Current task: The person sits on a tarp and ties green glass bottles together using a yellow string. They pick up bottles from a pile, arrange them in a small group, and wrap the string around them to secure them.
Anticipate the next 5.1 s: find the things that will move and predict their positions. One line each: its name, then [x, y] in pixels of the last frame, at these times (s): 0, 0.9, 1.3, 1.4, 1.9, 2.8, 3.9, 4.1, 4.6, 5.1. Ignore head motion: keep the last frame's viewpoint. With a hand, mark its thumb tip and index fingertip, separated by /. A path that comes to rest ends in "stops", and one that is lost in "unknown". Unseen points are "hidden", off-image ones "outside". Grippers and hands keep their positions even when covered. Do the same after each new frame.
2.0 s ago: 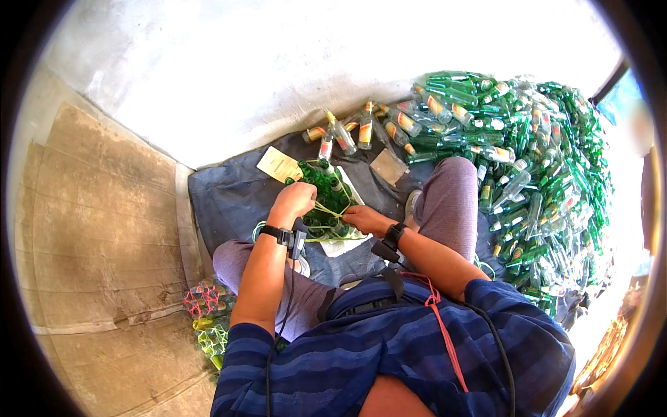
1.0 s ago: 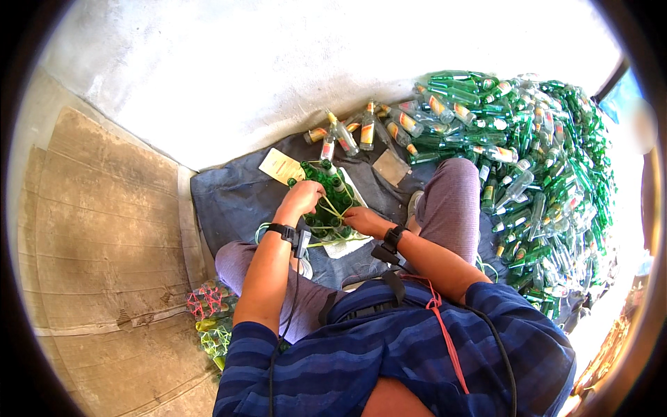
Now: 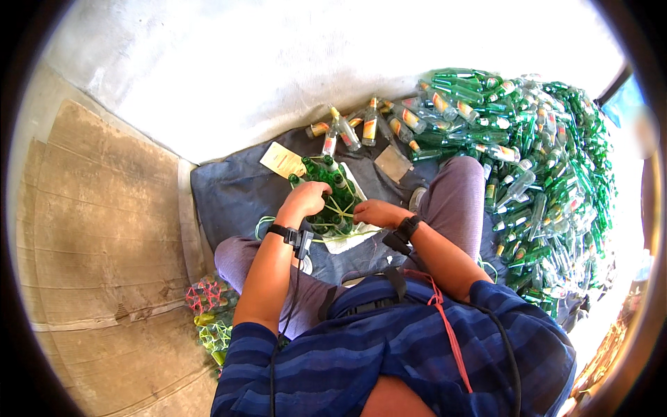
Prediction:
yellow string: [339, 212] [341, 212] [342, 212] [343, 212] [348, 199] [352, 196] [350, 197] [351, 197] [350, 203] [340, 209]
left hand: [320, 199]/[328, 193] [342, 224]/[335, 202] [342, 222]/[335, 204] [343, 221]/[335, 204] [348, 211]/[338, 204] [346, 210]/[340, 206] [346, 211]/[342, 207] [345, 210]/[341, 207] [344, 210]/[339, 203] [303, 222]/[293, 204]
right hand: [354, 219]/[355, 221] [350, 202]/[358, 211] [349, 205]/[360, 214] [349, 204]/[360, 213] [345, 179]/[351, 186] [355, 184]/[359, 189] [355, 189]/[356, 188] [354, 190]/[355, 188] [352, 194]/[353, 194] [353, 193]/[348, 192]

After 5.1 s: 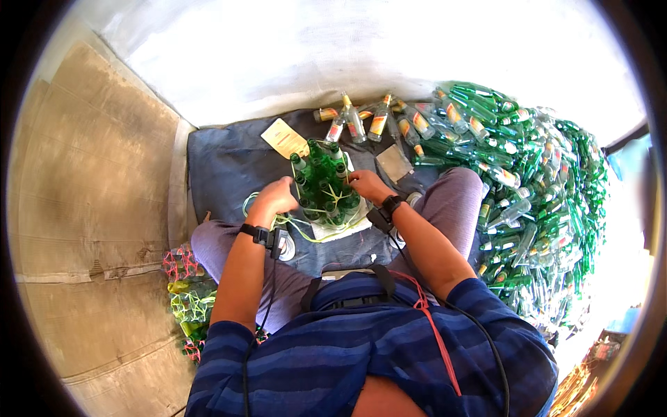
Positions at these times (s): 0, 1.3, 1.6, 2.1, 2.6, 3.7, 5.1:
bundle of green glass bottles: [324, 186] [333, 178] [331, 178] [331, 174] [331, 174] [335, 175] [334, 185]
yellow string: [336, 198] [338, 198] [341, 197] [345, 192] [347, 190] [339, 192] [330, 196]
left hand: [297, 204]/[289, 184] [327, 200]/[327, 196] [335, 211]/[328, 207] [337, 206]/[330, 205] [338, 204]/[336, 199] [331, 195]/[329, 196] [313, 175]/[310, 176]
right hand: [352, 184]/[346, 182] [340, 204]/[338, 201] [341, 204]/[341, 203] [344, 200]/[347, 200] [343, 199]/[349, 199] [342, 195]/[345, 197] [338, 200]/[335, 200]

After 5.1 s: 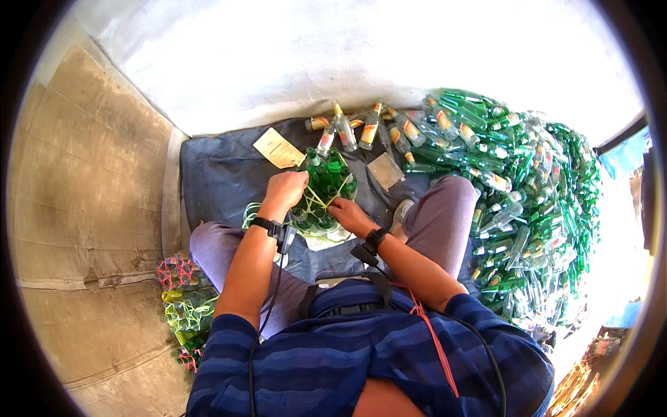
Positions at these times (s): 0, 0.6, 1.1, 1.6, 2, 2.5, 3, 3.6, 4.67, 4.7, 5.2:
yellow string: [322, 204] [322, 204] [323, 205] [326, 204] [327, 206] [323, 203] [317, 208] [322, 208] [327, 200] [327, 200] [332, 187]
left hand: [305, 185]/[301, 185] [306, 186]/[304, 185] [302, 187]/[305, 186] [300, 193]/[308, 186] [327, 216]/[315, 182] [319, 215]/[316, 202] [313, 217]/[305, 181] [313, 219]/[308, 186] [323, 204]/[320, 201] [323, 204]/[320, 200] [321, 197]/[323, 192]
right hand: [330, 209]/[327, 209] [329, 211]/[325, 209] [333, 209]/[330, 210] [336, 208]/[336, 209] [337, 206]/[336, 208] [332, 209]/[331, 210] [329, 214]/[329, 214] [333, 214]/[334, 215] [333, 192]/[331, 197] [333, 191]/[331, 196] [331, 181]/[335, 178]

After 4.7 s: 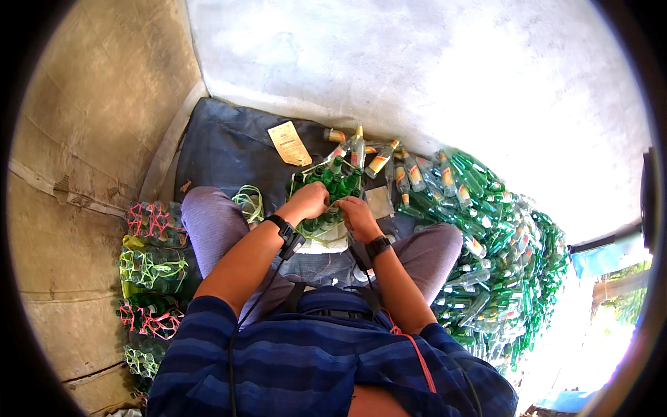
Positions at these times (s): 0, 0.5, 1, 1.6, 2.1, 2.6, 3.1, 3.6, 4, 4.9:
bundle of green glass bottles: [327, 190] [328, 190] [326, 193] [326, 195] [326, 195] [324, 197] [319, 200] [325, 200] [326, 196] [322, 193]
yellow string: [331, 207] [339, 198] [340, 201] [337, 207] [337, 207] [323, 208] [317, 210] [323, 212] [329, 213] [331, 214]
left hand: [325, 210]/[324, 206] [326, 203]/[328, 199] [326, 202]/[333, 200] [325, 208]/[329, 199] [323, 209]/[329, 198] [301, 194]/[294, 181] [294, 188]/[286, 189] [302, 184]/[295, 178] [325, 211]/[326, 206] [323, 211]/[324, 210]
right hand: [342, 201]/[337, 206] [341, 192]/[344, 191] [348, 201]/[350, 201] [343, 208]/[342, 208] [341, 209]/[344, 207] [341, 207]/[349, 191] [333, 215]/[342, 201] [330, 218]/[342, 207] [330, 217]/[342, 208] [328, 217]/[336, 212]

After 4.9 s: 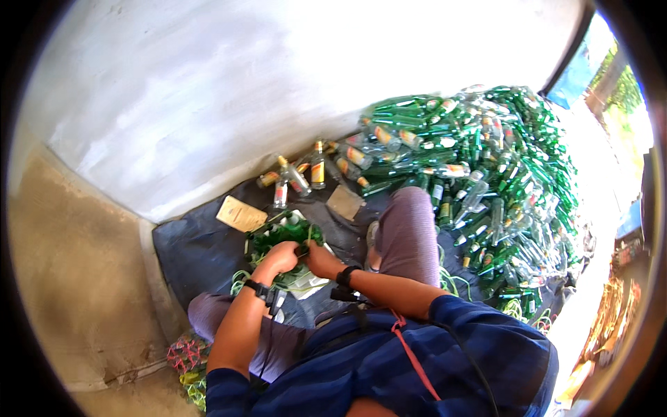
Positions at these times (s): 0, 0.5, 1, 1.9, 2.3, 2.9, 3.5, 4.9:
left hand: [294, 256]/[296, 254] [289, 257]/[287, 256] [285, 251]/[284, 251] [279, 251]/[278, 249] [273, 241]/[273, 241] [276, 232]/[277, 229] [281, 224]/[283, 223] [280, 231]/[285, 228]
right hand: [303, 257]/[307, 247] [298, 256]/[302, 245] [309, 261]/[314, 260] [313, 268]/[306, 267] [307, 259]/[309, 264] [306, 259]/[308, 267] [306, 262]/[308, 268] [309, 267]/[311, 269]

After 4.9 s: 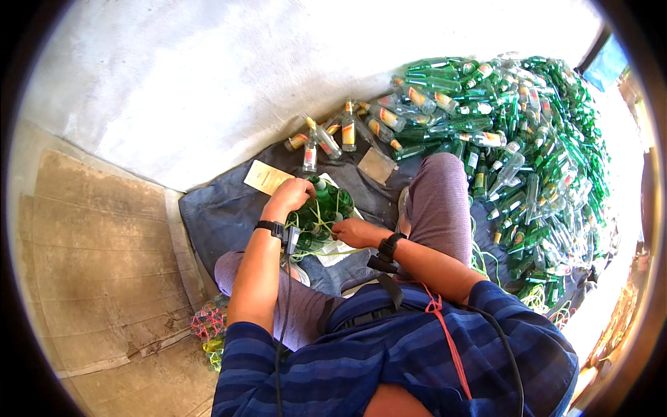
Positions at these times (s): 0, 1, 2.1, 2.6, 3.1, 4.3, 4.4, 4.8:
yellow string: [321, 222] [327, 222] [329, 209] [335, 209] [337, 209] [324, 218] [324, 217] [320, 223]
left hand: [307, 196]/[312, 193] [320, 222]/[322, 214] [324, 218]/[324, 214] [327, 218]/[325, 216] [327, 219]/[325, 217] [299, 241]/[272, 227] [300, 239]/[273, 228] [287, 227]/[266, 203]
right hand: [335, 235]/[337, 236] [335, 231]/[340, 231] [337, 203]/[337, 207] [346, 201]/[346, 202] [340, 203]/[339, 205] [340, 204]/[333, 187] [340, 204]/[332, 187] [344, 221]/[340, 205]

